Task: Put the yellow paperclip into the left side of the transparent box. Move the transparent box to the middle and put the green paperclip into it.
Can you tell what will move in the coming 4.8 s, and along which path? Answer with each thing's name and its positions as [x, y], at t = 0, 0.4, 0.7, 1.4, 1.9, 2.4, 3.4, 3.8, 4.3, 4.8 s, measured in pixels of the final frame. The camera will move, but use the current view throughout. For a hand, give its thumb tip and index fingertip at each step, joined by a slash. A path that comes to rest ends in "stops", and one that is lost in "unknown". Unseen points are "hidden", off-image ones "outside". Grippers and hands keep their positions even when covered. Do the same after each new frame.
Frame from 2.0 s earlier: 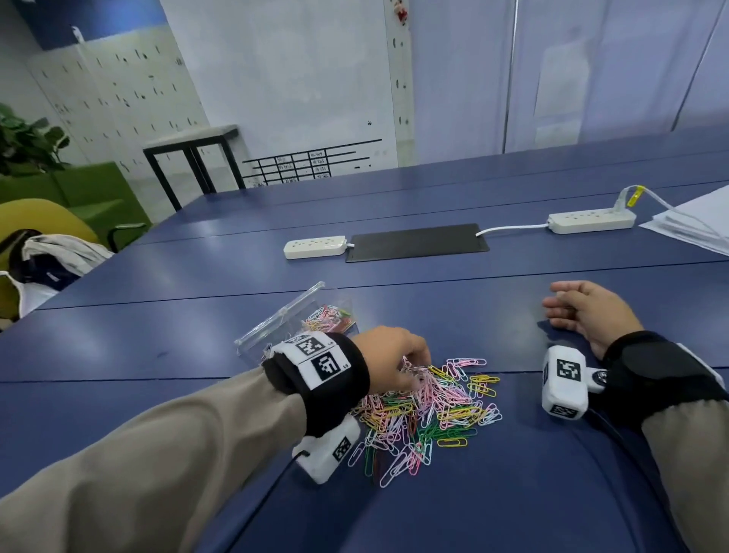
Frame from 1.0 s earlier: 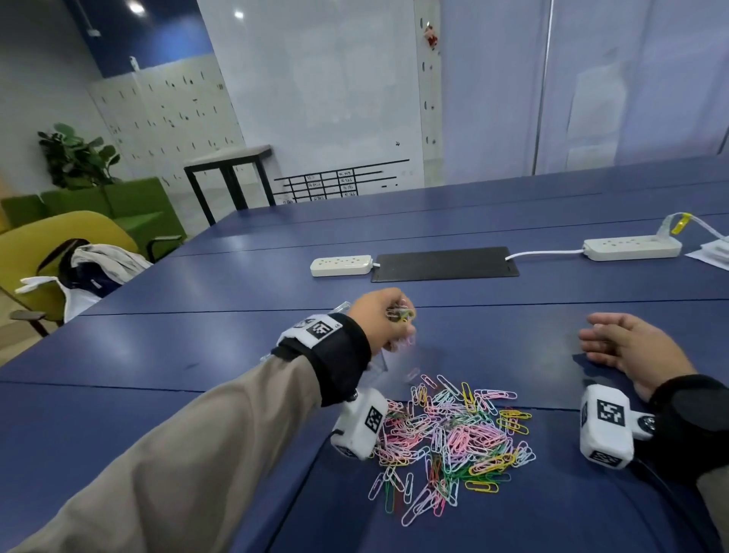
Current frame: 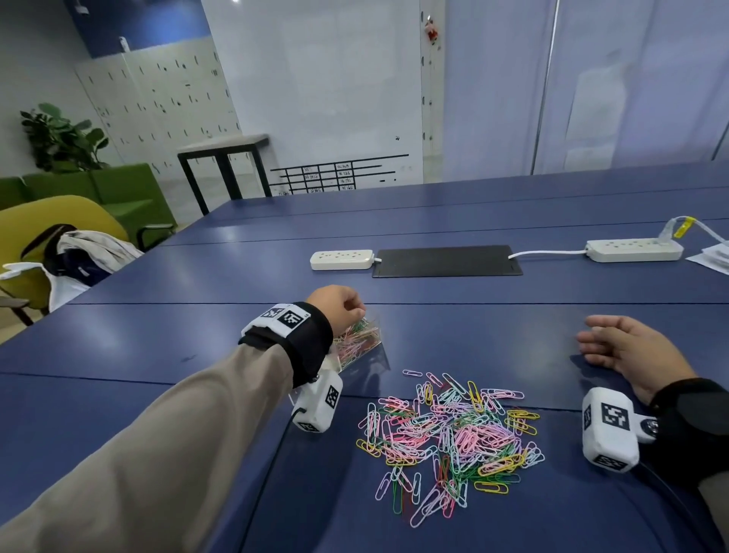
pile of colored paperclips: [448, 440] [448, 440] [448, 440] [448, 440] [459, 440] [419, 450] [422, 453] [413, 446] [401, 455] [414, 447]
left hand: [360, 310]/[360, 313] [352, 338]/[370, 330] [365, 342]/[386, 335] [357, 419]/[365, 394] [418, 433]/[428, 392] [326, 444]/[340, 409] [261, 336]/[268, 331] [276, 338]/[276, 312] [303, 362]/[308, 331] [302, 361]/[307, 324]
right hand: [595, 329]/[589, 321] [587, 325]/[582, 318] [505, 356]/[501, 349] [407, 381]/[389, 382] [519, 464]/[508, 409] [419, 442]/[404, 424] [363, 320]/[358, 314] [437, 466]/[404, 395] [393, 455]/[369, 430] [415, 405]/[401, 401]

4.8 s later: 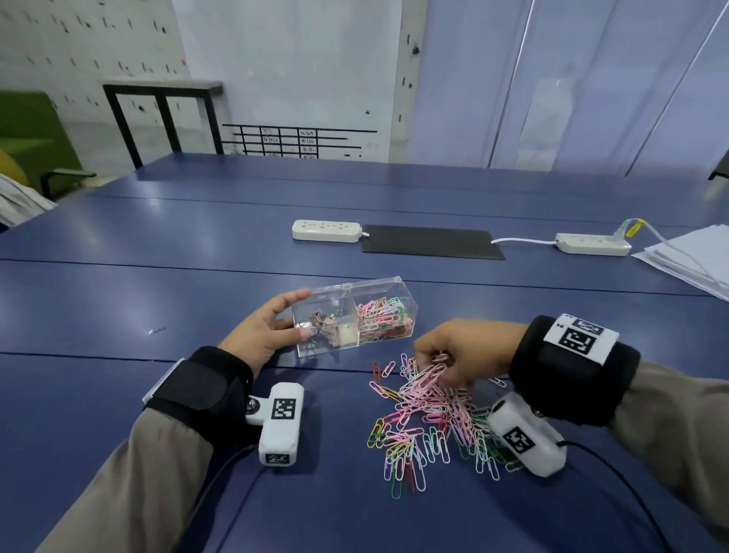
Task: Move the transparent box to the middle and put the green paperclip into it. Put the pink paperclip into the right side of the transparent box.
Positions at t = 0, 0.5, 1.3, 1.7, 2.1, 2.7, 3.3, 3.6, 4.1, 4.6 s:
transparent plastic box: [354, 317] [358, 315] [358, 315] [358, 315] [358, 315] [358, 315] [386, 306] stops
pile of colored paperclips: [433, 420] [439, 417] [439, 417] [430, 416] [419, 433] [442, 419] [436, 421] [438, 428] [435, 429] [438, 422]
left hand: [310, 334]/[317, 294] [242, 303]/[250, 292] [287, 316]/[289, 293] [297, 323]/[303, 298] [296, 325]/[302, 300] [311, 322]/[322, 296] [335, 316]/[343, 308] [328, 311]/[338, 295] [305, 321]/[322, 318] [312, 321]/[328, 320]
right hand: [439, 379]/[431, 375] [411, 281]/[401, 279] [460, 338]/[440, 308] [436, 373]/[415, 356] [404, 410]/[362, 384] [501, 376]/[480, 339] [452, 375]/[421, 349] [456, 387]/[420, 371] [463, 422]/[431, 372] [531, 486]/[473, 383]

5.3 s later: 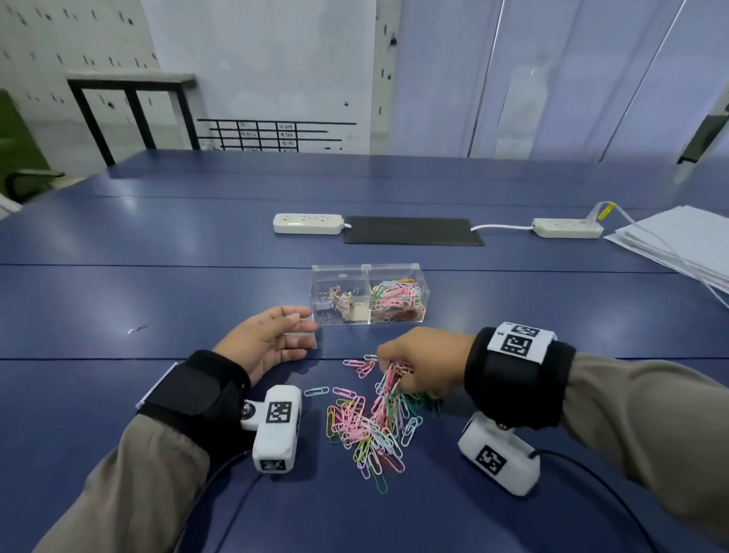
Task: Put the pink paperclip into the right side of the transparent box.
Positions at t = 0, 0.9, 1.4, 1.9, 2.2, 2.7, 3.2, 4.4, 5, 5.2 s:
pile of colored paperclips: [376, 416] [383, 411] [383, 411] [383, 411] [383, 411] [383, 411] [382, 413] [379, 410] [351, 397] [365, 415]
left hand: [297, 316]/[311, 313] [306, 319]/[314, 313] [303, 317]/[312, 313] [299, 318]/[312, 314] [299, 317]/[313, 313] [292, 308]/[302, 300] [284, 306]/[297, 301] [284, 315]/[300, 311] [279, 312]/[299, 310] [274, 310]/[293, 307]
right hand: [398, 381]/[386, 374] [397, 275]/[378, 267] [403, 245]/[384, 248] [402, 298]/[402, 290] [426, 300]/[414, 305] [392, 359]/[366, 339] [371, 350]/[345, 346] [440, 408]/[425, 417] [371, 397]/[343, 403] [335, 379]/[307, 382]

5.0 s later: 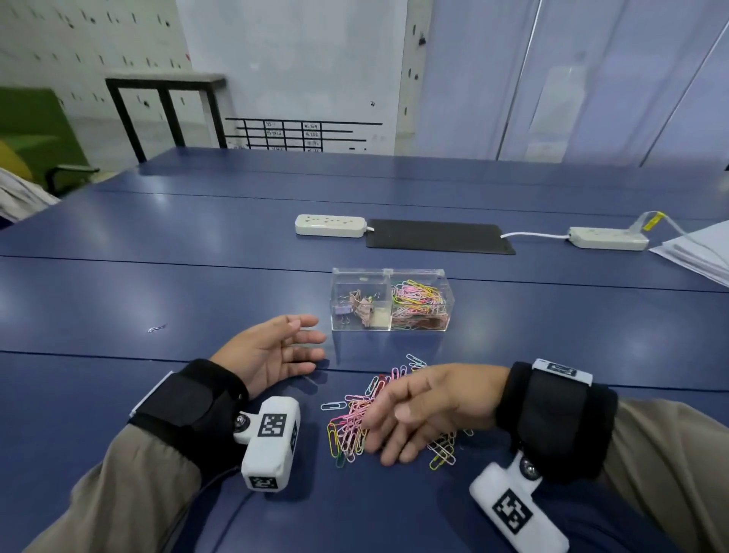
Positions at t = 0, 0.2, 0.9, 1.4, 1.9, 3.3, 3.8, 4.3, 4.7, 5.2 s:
pile of colored paperclips: [370, 416] [385, 439] [412, 395] [413, 399] [407, 401] [417, 402] [417, 402] [417, 402] [414, 403] [413, 411]
left hand: [298, 320]/[318, 318] [292, 317]/[312, 315] [297, 319]/[317, 316] [313, 326]/[322, 320] [306, 324]/[325, 323] [312, 321]/[331, 317] [312, 321]/[330, 318] [318, 321]/[329, 318] [321, 323]/[331, 318] [311, 320]/[329, 319]
right hand: [392, 420]/[362, 425] [354, 399]/[325, 400] [425, 352]/[405, 335] [447, 427]/[386, 353] [421, 374]/[390, 367] [449, 290]/[427, 291] [444, 282]/[420, 284] [440, 269]/[415, 273] [438, 405]/[404, 365] [381, 395]/[349, 371]

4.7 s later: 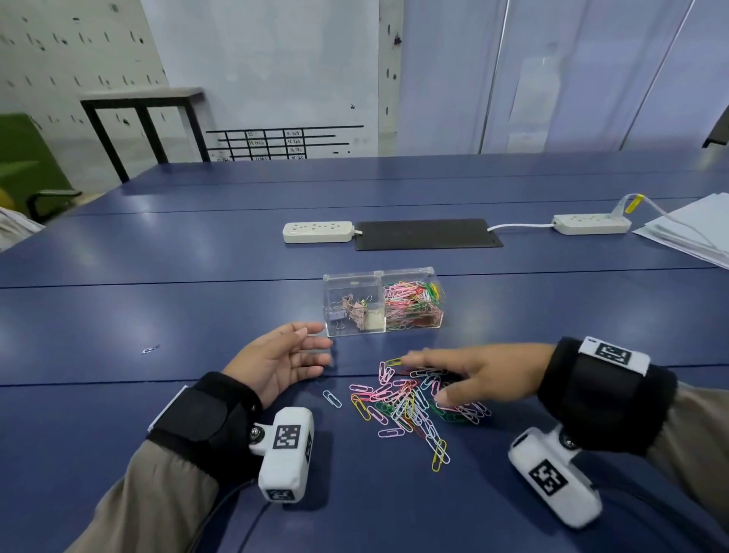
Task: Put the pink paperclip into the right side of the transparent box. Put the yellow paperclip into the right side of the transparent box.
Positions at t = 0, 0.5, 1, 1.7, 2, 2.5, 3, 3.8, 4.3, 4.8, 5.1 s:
pile of colored paperclips: [412, 404] [411, 412] [419, 421] [442, 413] [436, 418] [426, 432] [408, 440] [446, 427] stops
left hand: [314, 331]/[324, 326] [304, 329]/[322, 326] [300, 327]/[313, 324] [335, 344]/[354, 339] [337, 341]/[351, 339] [329, 341]/[347, 340] [321, 337]/[333, 332] [311, 337]/[330, 332] stops
right hand: [435, 403]/[400, 367] [378, 399]/[345, 377] [418, 427]/[379, 396] [456, 399]/[419, 367] [458, 428]/[418, 381] [469, 521]/[413, 389] [384, 429]/[362, 415] [432, 349]/[422, 352] [407, 288]/[396, 284] [417, 281]/[396, 284] [423, 289]/[403, 288]

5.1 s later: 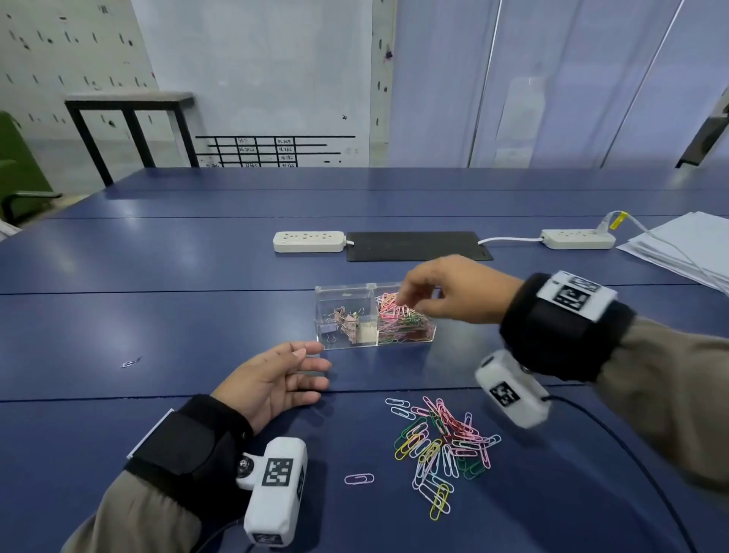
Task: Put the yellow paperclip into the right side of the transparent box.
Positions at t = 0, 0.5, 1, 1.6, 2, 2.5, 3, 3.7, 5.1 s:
pile of colored paperclips: [440, 445] [429, 453] [429, 463] [427, 455] [427, 454] [419, 456] [419, 456] [419, 456] [411, 459]
single pink paperclip: hidden hidden hidden [431, 319] [431, 319] [431, 319] [431, 319] [460, 369] hidden
left hand: [303, 350]/[323, 344] [378, 395]/[382, 374] [434, 477]/[436, 405] [434, 440]/[447, 427] [438, 421]/[450, 418] [412, 301]/[423, 296] [426, 303]/[420, 276] [405, 327]/[417, 292] [439, 524]/[438, 412]
right hand: [418, 304]/[398, 302] [433, 416]/[411, 399] [504, 315]/[499, 306] [511, 309]/[509, 303] [509, 297]/[502, 287] [524, 293]/[514, 280] [511, 293]/[500, 278] [468, 363]/[447, 360] [503, 318]/[492, 312]

